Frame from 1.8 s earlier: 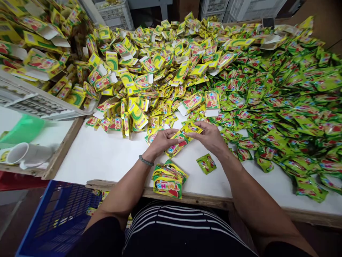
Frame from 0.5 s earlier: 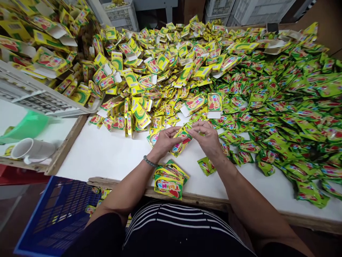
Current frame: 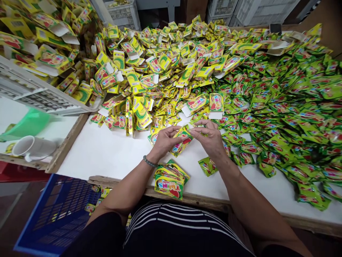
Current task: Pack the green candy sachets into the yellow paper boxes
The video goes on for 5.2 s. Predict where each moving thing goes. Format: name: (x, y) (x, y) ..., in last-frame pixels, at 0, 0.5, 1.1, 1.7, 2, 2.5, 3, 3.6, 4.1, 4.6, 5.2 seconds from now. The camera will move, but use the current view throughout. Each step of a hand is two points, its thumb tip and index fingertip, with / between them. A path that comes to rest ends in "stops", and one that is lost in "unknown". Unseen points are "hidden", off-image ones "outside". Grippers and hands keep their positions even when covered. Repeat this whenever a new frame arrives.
yellow paper box: (181, 142) (178, 139) (182, 140) (181, 142) (181, 142) (180, 143) (180, 142) (177, 143) (190, 161) stops
green candy sachet: hidden hidden hidden hidden hidden hidden hidden hidden (190, 127) (195, 126) (201, 125)
left hand: (187, 138)/(184, 129) (184, 133)/(173, 122) (188, 139)/(179, 127) (188, 137)/(179, 127) (187, 137)/(180, 126) (184, 133)/(178, 126) (185, 137)/(183, 128) (182, 132)/(178, 125) (177, 130)/(179, 129) (176, 127)/(172, 116) (182, 114)/(174, 114)
right hand: (189, 131)/(188, 132) (184, 135)/(185, 125) (188, 131)/(186, 125) (189, 130)/(186, 129) (189, 131)/(187, 131) (189, 133)/(184, 130) (190, 134)/(186, 132) (185, 137)/(180, 130) (189, 130)/(187, 123) unknown

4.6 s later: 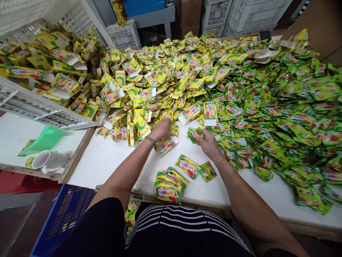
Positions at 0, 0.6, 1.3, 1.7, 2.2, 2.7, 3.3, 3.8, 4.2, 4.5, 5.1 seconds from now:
yellow paper box: (166, 146) (166, 146) (175, 153) (172, 154) (183, 147) (183, 149) (180, 148) (180, 145) (178, 146) (179, 147) (181, 148)
left hand: (175, 135)/(171, 125) (179, 124)/(172, 124) (179, 152)/(174, 143) (175, 155)/(167, 149) (191, 149)/(187, 143) (190, 147)/(186, 143) (190, 148)/(187, 140) (187, 142)/(179, 131) (184, 141)/(179, 134) (183, 140)/(176, 133) (182, 140)/(179, 134)

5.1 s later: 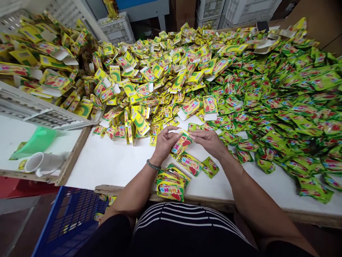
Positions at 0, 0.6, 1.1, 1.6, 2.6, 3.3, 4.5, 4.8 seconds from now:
yellow paper box: (181, 144) (180, 144) (181, 145) (193, 169) stops
yellow paper box: hidden hidden hidden hidden hidden hidden (171, 128) (182, 139)
green candy sachet: hidden hidden hidden (195, 129) (190, 137) (186, 140) (199, 128) (198, 131)
small yellow sachet: hidden hidden hidden (173, 124) (173, 137) (178, 137) hidden hidden
left hand: (183, 136)/(178, 130) (180, 135)/(177, 130) (183, 137)/(179, 132) (194, 158)/(192, 150) (176, 135)/(168, 133) (184, 136)/(178, 134) (172, 127)/(169, 125) (187, 136)/(185, 134)
right hand: (190, 138)/(185, 135) (191, 139)/(186, 138) (188, 138)/(182, 132) (200, 125)/(196, 121) (189, 137)/(191, 133) (185, 138)/(186, 129) (196, 128)/(198, 124) (194, 131)/(195, 128)

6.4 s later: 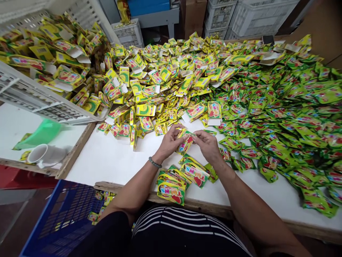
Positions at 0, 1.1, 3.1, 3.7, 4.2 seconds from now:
yellow paper box: (184, 142) (185, 146) (213, 181) (171, 181) hidden
stack of filled yellow boxes: (172, 186) (172, 186) (173, 185) (150, 199) outside
left hand: (190, 137)/(185, 130) (187, 137)/(184, 132) (171, 179)/(171, 156) (155, 182)/(151, 181) (55, 227)/(53, 226)
right hand: (190, 137)/(191, 138) (193, 140)/(190, 138) (202, 183)/(204, 173) (163, 183)/(163, 172) (67, 230)/(79, 210)

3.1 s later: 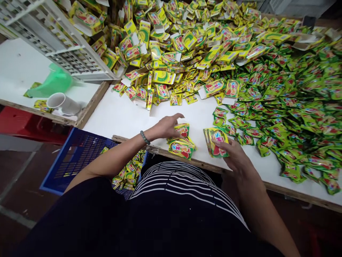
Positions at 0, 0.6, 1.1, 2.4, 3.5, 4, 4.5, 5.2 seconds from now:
yellow paper box: (217, 142) (182, 138) hidden hidden hidden hidden hidden hidden
stack of filled yellow boxes: (181, 143) (162, 149) (90, 182) hidden hidden hidden hidden hidden
yellow paper box: hidden hidden hidden hidden (187, 140) (168, 135) (171, 122) (182, 122)
green candy sachet: hidden hidden hidden hidden (210, 123) (196, 117) (202, 112) (209, 113)
left hand: (182, 137)/(183, 121) (169, 135)/(163, 137) (80, 159)/(76, 160) (183, 109)/(176, 89) (179, 138)/(194, 131) (170, 128)/(161, 123) (173, 129)/(169, 120) unknown
right hand: (209, 141)/(209, 137) (176, 137)/(174, 132) (95, 158)/(99, 150) unknown

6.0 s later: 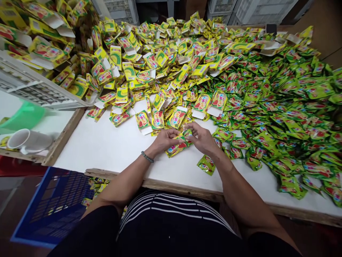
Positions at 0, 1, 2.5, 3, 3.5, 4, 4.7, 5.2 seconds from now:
yellow paper box: (177, 146) (177, 140) (177, 143) (173, 143) (173, 167) stops
left hand: (186, 143)/(182, 138) (180, 134)/(175, 124) (181, 138)/(175, 129) (174, 133)/(172, 126) (186, 157)/(186, 152) (177, 134)/(177, 134) (194, 135)/(189, 133) (194, 138)/(185, 134)
right hand: (188, 135)/(186, 129) (187, 130)/(188, 122) (182, 133)/(181, 132) (178, 137)/(173, 129) (195, 130)/(195, 133) (189, 126)/(194, 130) (205, 127)/(201, 122) (192, 133)/(189, 124)

